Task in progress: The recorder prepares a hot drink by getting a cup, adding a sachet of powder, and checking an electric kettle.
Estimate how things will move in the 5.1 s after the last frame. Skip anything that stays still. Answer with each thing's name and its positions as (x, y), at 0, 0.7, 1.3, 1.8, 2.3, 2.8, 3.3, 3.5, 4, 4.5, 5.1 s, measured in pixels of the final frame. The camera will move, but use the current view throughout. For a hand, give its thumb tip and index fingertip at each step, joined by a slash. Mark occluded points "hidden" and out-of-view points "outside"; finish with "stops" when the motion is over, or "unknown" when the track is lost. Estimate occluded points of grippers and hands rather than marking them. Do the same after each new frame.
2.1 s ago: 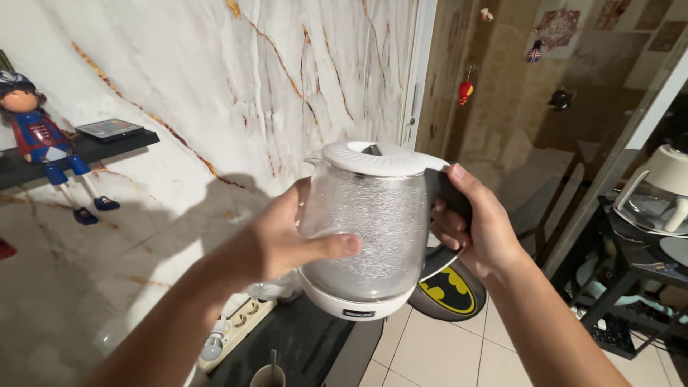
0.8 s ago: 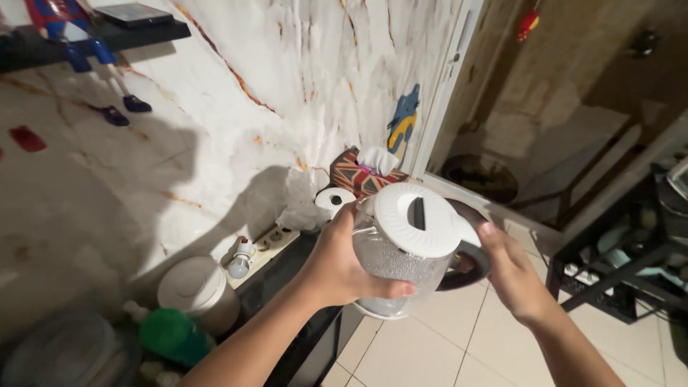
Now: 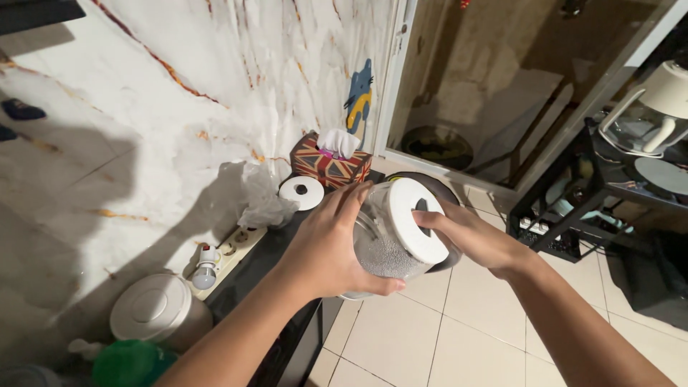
glass electric kettle with white lid: (392, 239) (388, 245) (387, 246) (389, 242) (377, 241) (367, 240) (366, 238) (369, 239) (381, 229) (387, 222) (384, 213)
left hand: (398, 287)/(366, 180) (396, 294)/(367, 185) (395, 292)/(370, 186) (396, 289)/(368, 185) (386, 280)/(358, 178) (370, 267)/(341, 185) (369, 263)/(345, 186) (372, 264)/(347, 182) (385, 275)/(352, 177) (379, 280)/(351, 175) (371, 262)/(337, 174)
right hand: (421, 216)/(413, 199) (423, 224)/(405, 233) (423, 223)/(410, 235) (428, 221)/(408, 234) (452, 194)/(416, 235) (454, 181)/(412, 204) (468, 195)/(424, 199) (466, 195)/(421, 203) (466, 213)/(438, 212) (440, 232)/(449, 210) (427, 251)/(449, 234)

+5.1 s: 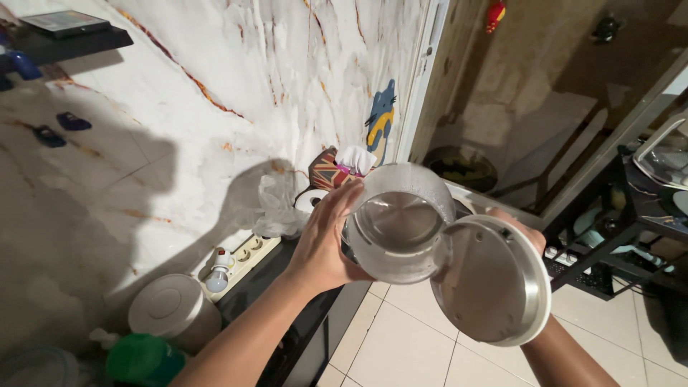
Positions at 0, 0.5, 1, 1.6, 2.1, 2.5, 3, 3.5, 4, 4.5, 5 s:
glass electric kettle with white lid: (400, 226) (411, 234) (419, 239) (383, 238) (358, 216) (384, 230) (398, 212) (412, 222) (441, 235) (442, 230) (430, 226)
left hand: (385, 273)/(356, 185) (401, 293)/(374, 188) (423, 294)/(398, 184) (365, 250)/(342, 185) (361, 257)/(328, 151) (377, 250)/(351, 170) (338, 192)/(341, 184) (357, 208)/(346, 186) (365, 219)/(400, 216) (363, 207)/(390, 201) (343, 207)/(388, 203)
right hand: (441, 266)/(465, 250) (477, 252)/(476, 244) (514, 223)/(485, 225) (457, 142)/(441, 188) (454, 183)/(429, 193) (492, 173)/(460, 187) (532, 182)/(491, 188) (543, 194)/(501, 194) (569, 207)/(509, 234) (554, 219)/(496, 245) (552, 224)/(487, 246)

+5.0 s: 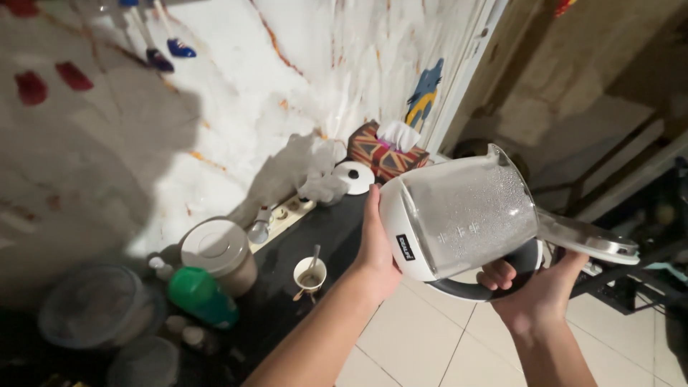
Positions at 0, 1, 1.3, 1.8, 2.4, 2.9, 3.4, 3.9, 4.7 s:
glass electric kettle with white lid: (460, 218) (443, 224) (438, 227) (406, 233) (370, 226) (365, 225) (365, 229) (368, 241) (346, 238)
left hand: (373, 188)/(416, 190) (288, 208)/(370, 222) (262, 221)/(327, 220) (227, 229)/(281, 226) (230, 219)/(277, 218) (223, 223)/(272, 220) (286, 224)/(285, 211) (377, 260)/(405, 202) (340, 251)/(368, 201)
right hand: (590, 231)/(516, 246) (562, 247)/(493, 257) (571, 257)/(497, 263) (488, 227)/(460, 229) (426, 209)/(407, 226) (417, 213)/(402, 226) (414, 221)/(401, 230) (400, 238)/(390, 243) (363, 225)/(371, 229)

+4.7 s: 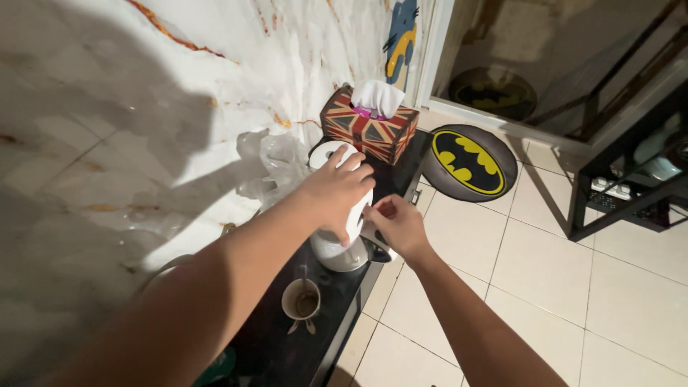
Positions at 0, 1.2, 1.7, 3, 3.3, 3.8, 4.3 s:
glass electric kettle with white lid: (344, 231) (356, 225) (376, 214) stops
left hand: (340, 245)/(367, 183) (354, 206)/(348, 169) (228, 142)/(289, 149) outside/(60, 320) unknown
right hand: (366, 211)/(375, 212) (365, 188)/(386, 188) (555, 151)/(489, 153) (583, 228)/(482, 218) (487, 257)/(399, 251) outside outside

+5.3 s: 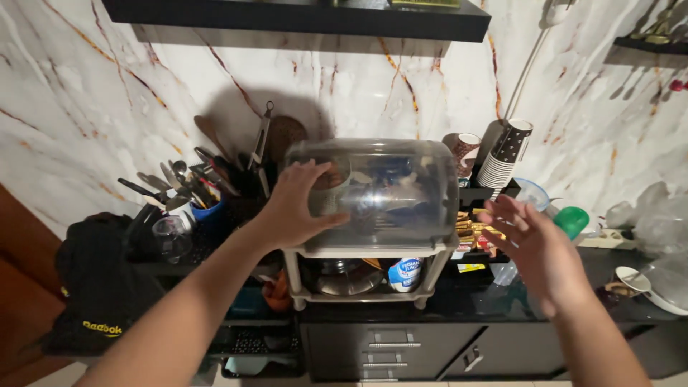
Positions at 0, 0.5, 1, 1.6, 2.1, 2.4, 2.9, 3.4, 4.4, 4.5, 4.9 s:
translucent domed dish rack cover: (371, 193) (371, 193) (371, 193) (371, 193) (379, 197) (381, 199) (381, 202) (378, 198) (378, 162) stops
left hand: (345, 220)/(326, 164) (338, 229)/(333, 154) (341, 251)/(342, 172) (341, 214)/(326, 184) (327, 256)/(332, 260) (328, 260)/(335, 264) (330, 257)/(337, 259) (328, 258)/(334, 258) (333, 182)/(340, 183) (334, 176)/(341, 178) (353, 168)/(348, 159)
right hand: (529, 205)/(498, 201) (502, 209)/(477, 206) (489, 215)/(472, 209) (450, 255)/(438, 249) (430, 260)/(424, 263) (430, 259)/(423, 262) (429, 260)/(423, 262) (428, 256)/(420, 257) (435, 186)/(432, 190) (433, 178)/(431, 183) (431, 173)/(431, 181)

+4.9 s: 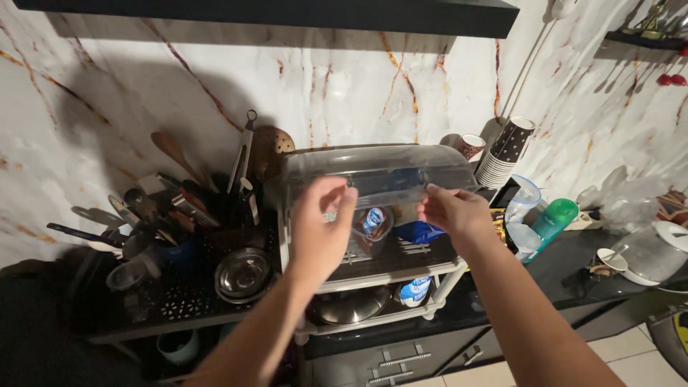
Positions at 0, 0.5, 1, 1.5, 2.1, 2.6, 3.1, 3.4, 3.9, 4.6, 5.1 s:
clear plastic tub with blue-labelled pouch: (372, 228) (372, 228) (372, 228) (371, 243) (368, 233) (374, 239) (367, 245) stops
mint green basket of eggs: (323, 207) (323, 207) (323, 207) (323, 207) (323, 207) (323, 207) (321, 215) (315, 227) (316, 226) (317, 216) (317, 215)
left hand: (355, 195)/(346, 182) (348, 220)/(322, 155) (345, 231)/(318, 163) (333, 238)/(323, 168) (323, 235)/(315, 168) (314, 239)/(318, 172) (304, 233)/(310, 174) (306, 227)/(313, 174) (301, 207)/(313, 175) (294, 194)/(312, 171) (293, 195)/(311, 171)
right hand: (433, 187)/(433, 195) (436, 181)/(440, 199) (431, 222)/(424, 230) (381, 266)/(390, 257) (376, 257)/(376, 246) (380, 261)/(378, 247) (323, 236)/(335, 239) (324, 251)/(330, 241) (321, 253)/(324, 246) (308, 239)/(314, 237) (300, 237)/(307, 234)

